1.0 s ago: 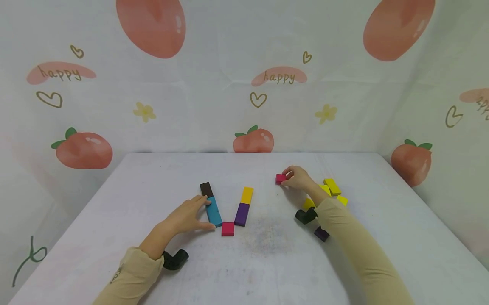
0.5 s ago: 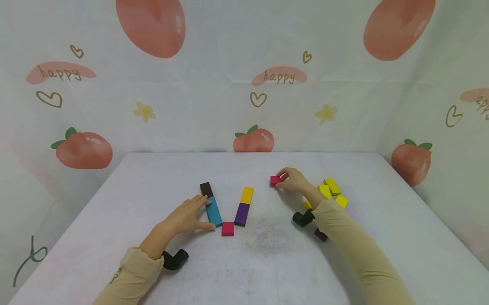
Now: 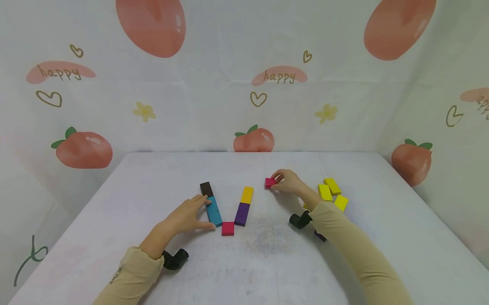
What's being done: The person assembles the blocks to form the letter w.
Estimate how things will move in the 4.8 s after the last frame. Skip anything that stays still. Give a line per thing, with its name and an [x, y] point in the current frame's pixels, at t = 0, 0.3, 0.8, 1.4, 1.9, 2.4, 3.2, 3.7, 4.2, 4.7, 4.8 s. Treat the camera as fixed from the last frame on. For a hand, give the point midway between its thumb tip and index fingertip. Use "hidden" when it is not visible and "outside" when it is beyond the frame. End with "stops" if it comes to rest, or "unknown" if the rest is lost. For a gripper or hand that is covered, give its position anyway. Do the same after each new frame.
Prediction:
red square block: [270, 182] [267, 183] [262, 184] stops
right hand: [270, 184] [267, 185] [262, 186] [259, 186] [258, 186] [258, 186] [257, 187] [264, 182] [287, 186] [302, 199] [304, 201]

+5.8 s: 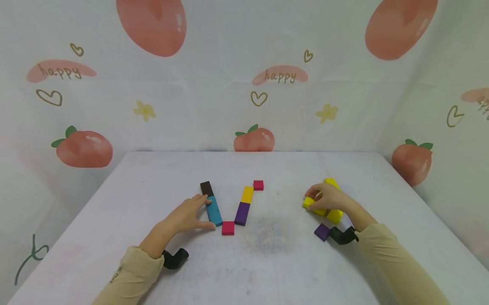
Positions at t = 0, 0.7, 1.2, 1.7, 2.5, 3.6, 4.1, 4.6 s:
yellow rectangular block: [314, 206] [303, 202] [292, 202] [283, 201] [277, 198] [273, 196] stops
right hand: [305, 205] [295, 200] [284, 199] [276, 198] [270, 194] [266, 191] stops

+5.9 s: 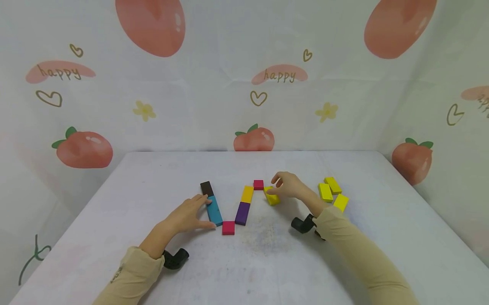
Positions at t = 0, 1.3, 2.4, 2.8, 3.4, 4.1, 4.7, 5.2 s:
yellow rectangular block: [325, 192] [325, 193] [323, 192] [319, 190] [309, 189] [301, 194] [294, 200] [291, 204]
right hand: [269, 189] [322, 190] [322, 193] [318, 190] [308, 190] [300, 195] [293, 202] [289, 206]

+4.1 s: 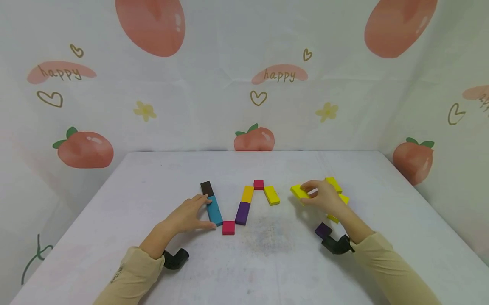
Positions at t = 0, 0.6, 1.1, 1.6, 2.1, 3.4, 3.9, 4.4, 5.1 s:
yellow rectangular block: [301, 194] [294, 200] [290, 204] [287, 208] [284, 211] [281, 213] stops
right hand: [300, 195] [293, 201] [289, 206] [286, 209] [282, 213] stops

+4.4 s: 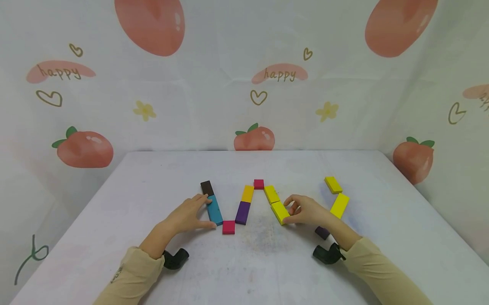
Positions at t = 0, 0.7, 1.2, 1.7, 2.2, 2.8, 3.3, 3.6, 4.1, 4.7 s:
purple square block: [322, 232] [322, 232] [322, 232] [322, 232] [322, 232] [322, 232] [322, 230] [319, 228] [316, 226] [309, 223]
right hand: [282, 216] [281, 215] [282, 214] [295, 210] [310, 219] [320, 229] [320, 233] [317, 231] [316, 229] [309, 227]

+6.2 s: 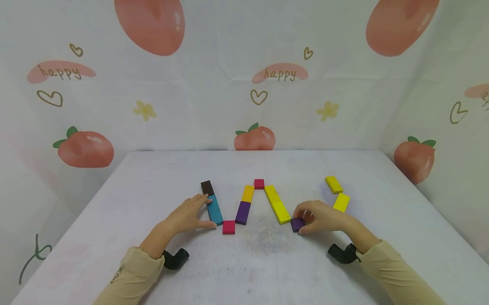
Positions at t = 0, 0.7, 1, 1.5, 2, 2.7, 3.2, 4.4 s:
right hand: [296, 229] [296, 229] [295, 229] [296, 228] [304, 219] [328, 197] [332, 204] [326, 206]

